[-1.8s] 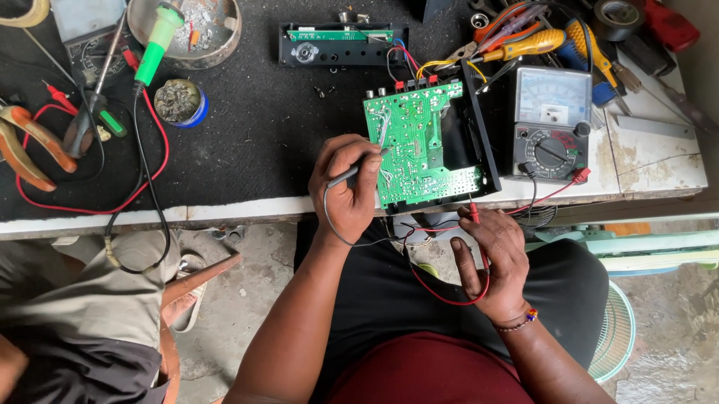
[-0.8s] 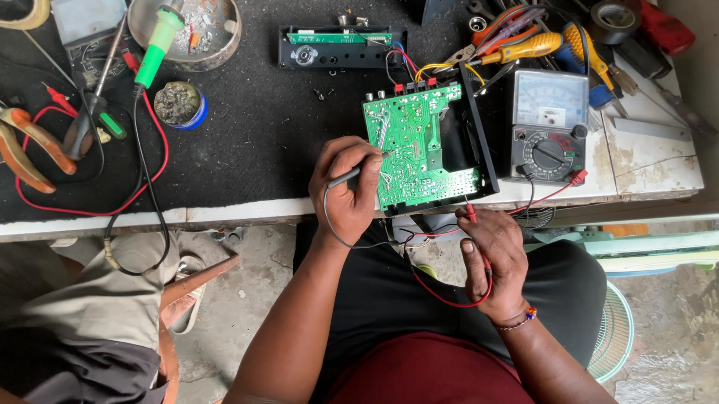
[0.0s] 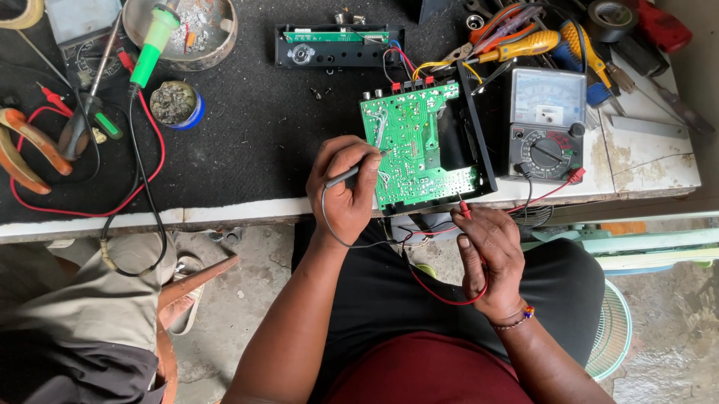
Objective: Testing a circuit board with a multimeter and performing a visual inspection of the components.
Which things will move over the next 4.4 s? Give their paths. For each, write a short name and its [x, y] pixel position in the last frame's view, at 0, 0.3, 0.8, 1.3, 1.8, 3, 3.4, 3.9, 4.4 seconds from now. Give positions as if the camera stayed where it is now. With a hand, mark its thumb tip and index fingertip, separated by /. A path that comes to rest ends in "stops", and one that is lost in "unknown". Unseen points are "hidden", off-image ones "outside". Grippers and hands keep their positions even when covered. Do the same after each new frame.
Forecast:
red multimeter probe: [466, 213] [466, 214] [468, 215] [467, 216] [452, 208] [465, 203] [456, 202] stops
right hand: [462, 237]/[455, 216] [460, 237]/[454, 216] [454, 240]/[454, 221] [446, 240]/[453, 222] [423, 240]/[430, 212] [465, 229]/[465, 204] [457, 227]/[457, 202] stops

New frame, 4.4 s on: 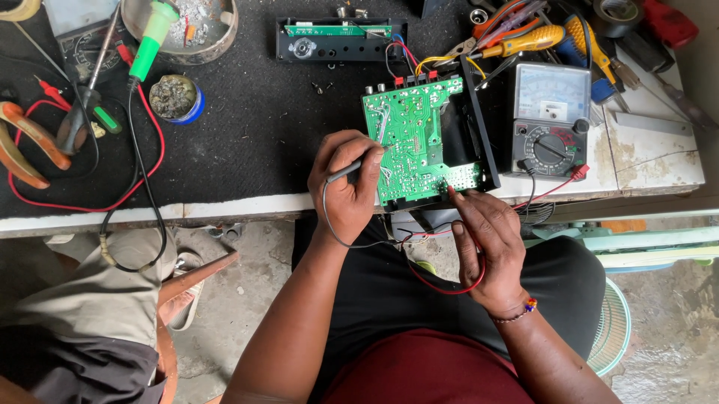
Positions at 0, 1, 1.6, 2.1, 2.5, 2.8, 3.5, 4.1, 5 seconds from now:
red multimeter probe: [455, 199] [459, 199] [458, 197] [457, 197] [458, 198] [471, 201] [471, 192] [438, 203] [408, 206]
right hand: [455, 223]/[455, 197] [460, 225]/[459, 200] [458, 224]/[460, 198] [459, 222]/[458, 196] [458, 223]/[458, 197] [467, 229]/[467, 205] [457, 221]/[462, 194] [440, 224]/[429, 208] [409, 228]/[404, 207]

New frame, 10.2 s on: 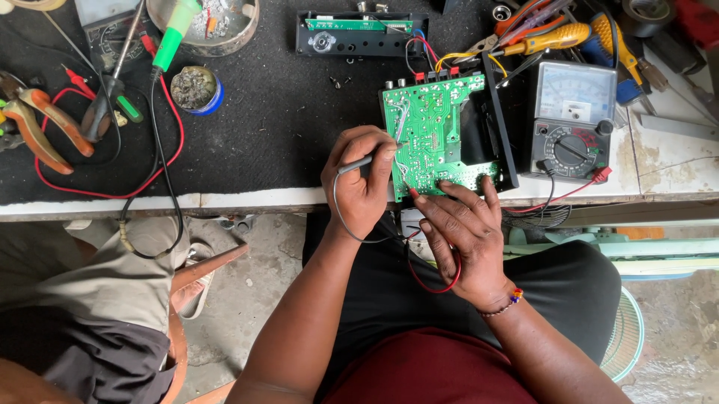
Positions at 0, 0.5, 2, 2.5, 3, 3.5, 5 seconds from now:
red multimeter probe: [419, 199] [418, 199] [433, 198] [472, 202] [452, 203] [429, 200] [423, 197]
right hand: [422, 223]/[415, 200] [421, 223]/[414, 200] [436, 223]/[429, 201] [476, 224]/[467, 205] [452, 231]/[447, 204] [434, 225]/[431, 205] [426, 220]/[420, 200]

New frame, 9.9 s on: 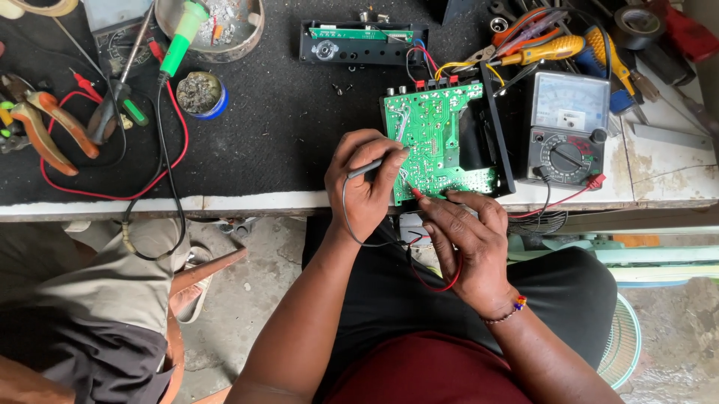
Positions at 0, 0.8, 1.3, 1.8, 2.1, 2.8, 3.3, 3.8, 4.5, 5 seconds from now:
black multimeter probe: [372, 166] [366, 171] [372, 192] stops
red multimeter probe: [422, 199] [434, 195] [435, 196] [445, 176] [430, 165] stops
left hand: [404, 149]/[400, 144] [390, 157]/[389, 172] [400, 176]/[389, 180] stops
right hand: [427, 223]/[421, 204] [436, 221]/[435, 199] [435, 223]/[434, 200] [444, 204]/[443, 183] [429, 194]/[427, 170] [429, 189]/[427, 162] [431, 192]/[427, 169] stops

